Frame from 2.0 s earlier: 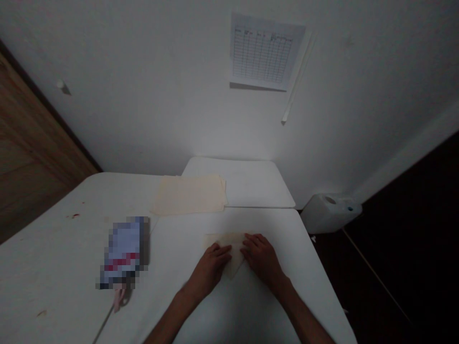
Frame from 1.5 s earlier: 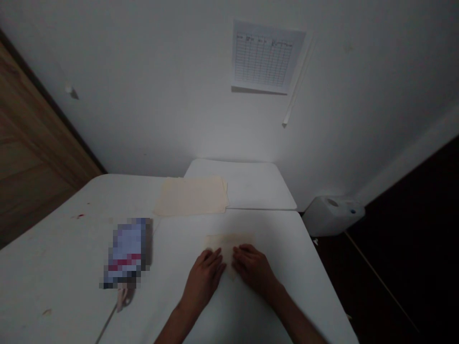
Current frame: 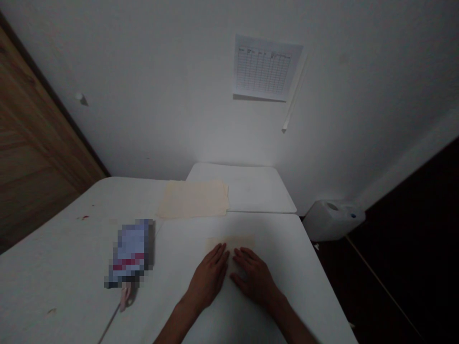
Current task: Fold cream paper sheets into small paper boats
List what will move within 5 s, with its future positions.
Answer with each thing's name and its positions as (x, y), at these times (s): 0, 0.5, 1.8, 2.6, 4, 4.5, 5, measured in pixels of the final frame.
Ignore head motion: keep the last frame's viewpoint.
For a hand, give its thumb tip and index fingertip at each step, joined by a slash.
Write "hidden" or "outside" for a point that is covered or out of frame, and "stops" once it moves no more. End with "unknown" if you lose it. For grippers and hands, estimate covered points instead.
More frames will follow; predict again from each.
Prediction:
left hand: (225, 267)/(231, 253) (224, 262)/(223, 247) (221, 250)/(224, 238) (220, 250)/(222, 236) (220, 252)/(223, 253) (216, 255)/(223, 254) (230, 265)/(234, 254)
right hand: (235, 277)/(232, 258) (234, 276)/(241, 246) (242, 262)/(239, 235) (242, 263)/(239, 232) (241, 250)/(237, 250) (241, 252)/(237, 251) (241, 254)/(235, 252)

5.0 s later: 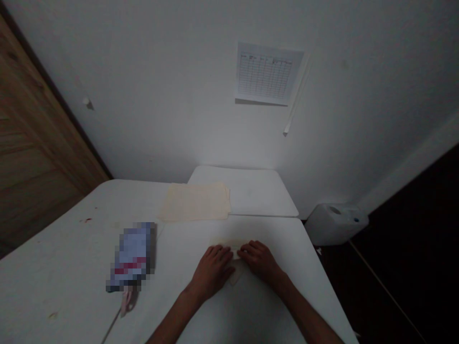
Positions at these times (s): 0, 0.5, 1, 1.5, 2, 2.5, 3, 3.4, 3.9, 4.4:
left hand: (232, 269)/(235, 258) (231, 269)/(237, 260) (231, 267)/(239, 262) (229, 268)/(238, 261) (230, 269)/(238, 261) (231, 267)/(238, 262) (228, 269)/(239, 263) (229, 269)/(236, 260) (221, 271)/(223, 259) (216, 273)/(217, 259)
right hand: (243, 258)/(237, 256) (244, 269)/(236, 266) (244, 265)/(236, 253) (244, 268)/(237, 252) (251, 268)/(250, 252) (259, 265)/(256, 255) (247, 263)/(242, 253) (245, 259)/(243, 252) stops

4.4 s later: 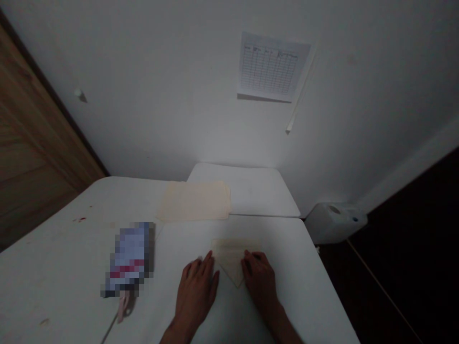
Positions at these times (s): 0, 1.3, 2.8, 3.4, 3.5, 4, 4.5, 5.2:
folded cream paper sheet: (234, 259) (231, 258) (236, 263) (236, 247) (237, 241) (236, 259) (235, 261) (235, 255)
left hand: (216, 274)/(217, 260) (228, 286)/(226, 258) (221, 258)/(220, 253) (219, 244)/(224, 243) (214, 246)/(223, 242) (210, 270)/(221, 264) (212, 276)/(216, 269) (219, 257)/(217, 260)
right hand: (246, 260)/(244, 252) (245, 273)/(236, 257) (249, 256)/(249, 251) (254, 242)/(252, 242) (258, 243)/(252, 243) (259, 268)/(249, 266) (260, 271)/(253, 268) (256, 258)/(257, 245)

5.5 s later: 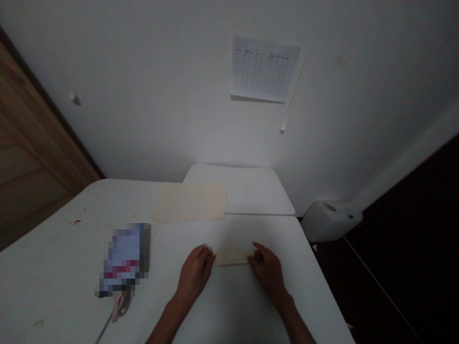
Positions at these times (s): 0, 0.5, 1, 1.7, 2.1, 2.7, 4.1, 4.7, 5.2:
left hand: (215, 256)/(213, 261) (214, 255)/(214, 259) (214, 257)/(215, 255) (222, 261)/(226, 256) (222, 260)/(226, 254) (222, 260)/(225, 254) (222, 260)/(225, 254) (204, 260)/(206, 253) (211, 281)/(223, 266)
right hand: (253, 256)/(253, 244) (235, 279)/(228, 268) (235, 280)/(228, 267) (236, 280)/(228, 265) (236, 281)/(229, 265) (239, 278)/(235, 262) (235, 265)/(229, 264) (237, 269)/(228, 266) (237, 269)/(228, 266)

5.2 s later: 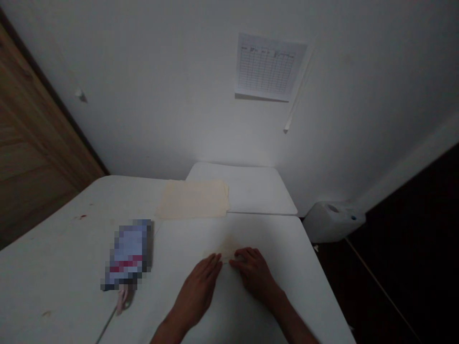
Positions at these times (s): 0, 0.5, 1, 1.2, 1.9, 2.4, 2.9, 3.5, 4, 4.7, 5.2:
left hand: (213, 278)/(225, 264) (220, 283)/(227, 264) (220, 283)/(224, 262) (219, 273)/(223, 263) (216, 260)/(220, 246) (216, 256)/(220, 258) (219, 269)/(224, 260) (221, 268)/(229, 260) (220, 273)/(226, 261) (216, 275)/(220, 270) (217, 269)/(222, 270)
right hand: (239, 266)/(229, 263) (238, 271)/(228, 259) (255, 270)/(251, 253) (258, 266)/(254, 253) (247, 257)/(243, 240) (249, 249)/(245, 250) (244, 265)/(237, 257) (238, 267)/(231, 253) (237, 267)/(232, 252) (241, 263)/(231, 257) (239, 263)/(230, 261)

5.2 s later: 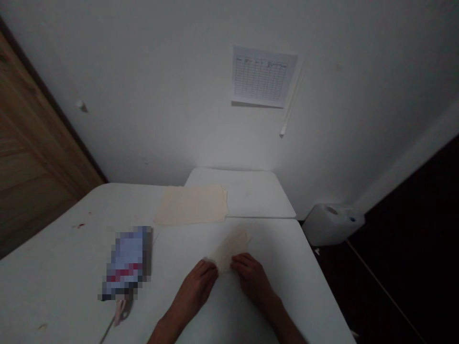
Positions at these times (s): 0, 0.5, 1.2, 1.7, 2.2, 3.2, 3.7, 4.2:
left hand: (216, 275)/(221, 276) (216, 268)/(218, 273) (215, 267)/(217, 270) (212, 284)/(220, 274) (207, 289)/(212, 276) stops
right hand: (239, 268)/(229, 267) (227, 272)/(229, 273) (230, 279)/(222, 273) (231, 280)/(221, 273) (231, 280)/(222, 273) (231, 281)/(221, 273) (231, 280)/(218, 271) (232, 279)/(223, 274)

